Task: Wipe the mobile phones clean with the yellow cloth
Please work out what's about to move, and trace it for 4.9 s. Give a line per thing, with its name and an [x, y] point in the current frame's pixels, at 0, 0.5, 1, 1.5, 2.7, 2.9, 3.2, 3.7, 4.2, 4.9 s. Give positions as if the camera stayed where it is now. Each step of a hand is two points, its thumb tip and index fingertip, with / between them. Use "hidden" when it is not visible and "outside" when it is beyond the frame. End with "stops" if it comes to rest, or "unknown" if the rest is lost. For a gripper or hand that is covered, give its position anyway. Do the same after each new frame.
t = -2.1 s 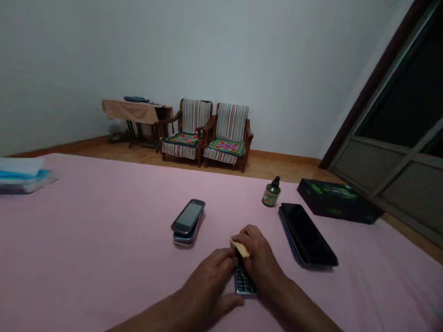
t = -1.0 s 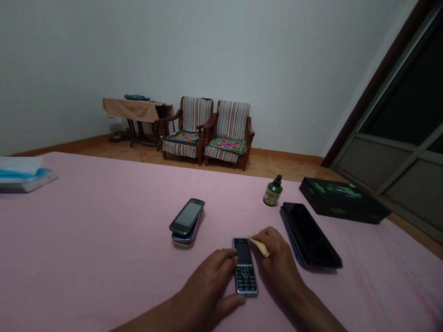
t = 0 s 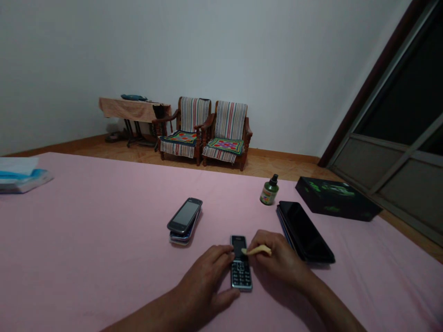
yellow cloth: [258, 250] [247, 250] [250, 266] [242, 249] [244, 250] [242, 257] [252, 249] [241, 268] [251, 263] [253, 267]
left hand: [232, 294]/[243, 258] [233, 293]/[241, 256] [233, 292]/[242, 259] [235, 293]/[241, 263] [236, 292]/[240, 264] [234, 292]/[240, 266] [236, 291]/[238, 257] [233, 292]/[237, 248] stops
right hand: [259, 255]/[250, 260] [246, 247]/[237, 253] [252, 270]/[243, 279] [242, 246]/[229, 246] [241, 248]/[229, 248] [239, 254]/[231, 263] [251, 250]/[243, 255] [239, 266]/[229, 273] [254, 266]/[246, 271] [257, 274]/[248, 266]

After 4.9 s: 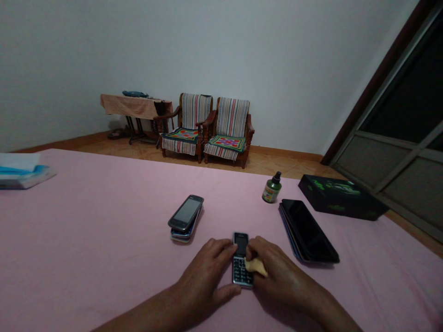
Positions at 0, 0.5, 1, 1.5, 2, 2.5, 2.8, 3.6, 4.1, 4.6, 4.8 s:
yellow cloth: [255, 266] [252, 264] [248, 271] [253, 270] [249, 274] [250, 269] [247, 273] [247, 276] [247, 279] [247, 273] [244, 278]
left hand: [237, 290]/[242, 249] [238, 293]/[239, 252] [240, 290]/[240, 252] [239, 289]/[240, 249] [238, 286]/[239, 248] [236, 284]/[240, 248] stops
right hand: [260, 273]/[251, 266] [252, 264]/[243, 268] [248, 274]/[237, 272] [252, 269]/[240, 264] [250, 277]/[237, 269] [248, 270]/[235, 263] [243, 274]/[234, 270] [244, 277]/[233, 272] [246, 278]/[235, 277] [246, 273]/[237, 270] [246, 278]/[234, 272]

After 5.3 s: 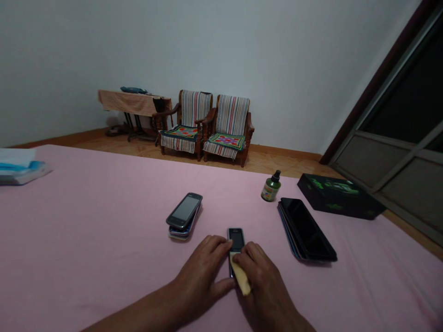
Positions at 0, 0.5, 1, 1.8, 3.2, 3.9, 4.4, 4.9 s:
yellow cloth: [241, 276] [240, 276] [238, 277] [242, 271] [248, 269] [255, 267] stops
right hand: [243, 276]/[230, 272] [242, 276]/[229, 273] [241, 278]/[227, 272] [238, 271]/[227, 264] [249, 270]/[236, 268] [253, 264]/[239, 261] [254, 268]/[240, 268] [255, 266]/[243, 269]

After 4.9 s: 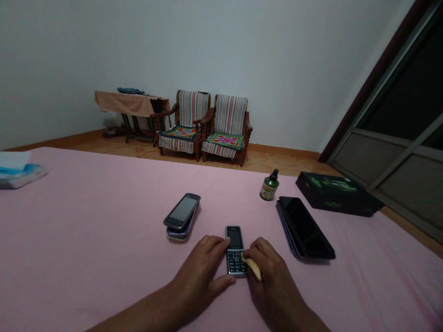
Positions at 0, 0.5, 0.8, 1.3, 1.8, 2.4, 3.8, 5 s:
yellow cloth: [253, 267] [252, 266] [250, 260] [248, 269] [247, 264] [253, 258] [242, 273] [247, 263]
right hand: [253, 266]/[241, 270] [255, 266]/[242, 270] [250, 262]/[238, 260] [249, 268]/[236, 266] [245, 262]/[233, 259] [248, 255]/[239, 259] [238, 271]/[231, 274] [246, 260]/[234, 259]

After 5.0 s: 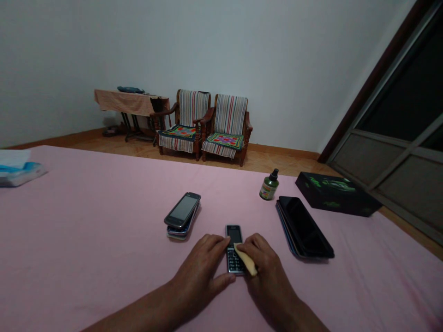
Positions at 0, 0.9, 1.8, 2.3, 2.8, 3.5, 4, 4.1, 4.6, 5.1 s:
yellow cloth: [247, 261] [246, 268] [239, 274] [240, 276] [245, 275] [250, 271] [249, 270] [243, 275] [242, 277] [244, 271]
right hand: [245, 259]/[233, 257] [244, 263]/[235, 270] [236, 272]/[225, 268] [242, 274]/[228, 272] [248, 274]/[232, 271] [255, 272]/[238, 271] [248, 267]/[236, 265] [243, 271]/[230, 271] [246, 276]/[230, 272] [242, 268]/[231, 267]

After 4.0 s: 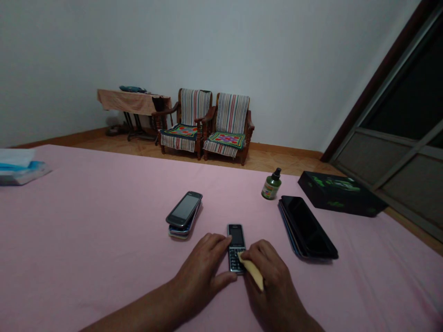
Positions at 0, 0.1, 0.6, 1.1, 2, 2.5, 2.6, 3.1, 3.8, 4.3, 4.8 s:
yellow cloth: [253, 270] [246, 275] [245, 277] [247, 271] [258, 271] [255, 267] [254, 269] [257, 273] [244, 276] [250, 269] [250, 269]
right hand: [251, 267]/[239, 265] [246, 271]/[234, 271] [249, 276]/[233, 271] [246, 268]/[234, 266] [254, 269]/[247, 278] [250, 263]/[241, 270] [250, 265]/[243, 275] [254, 270]/[246, 278] [246, 273]/[231, 271] [249, 266]/[238, 268] [248, 268]/[236, 269]

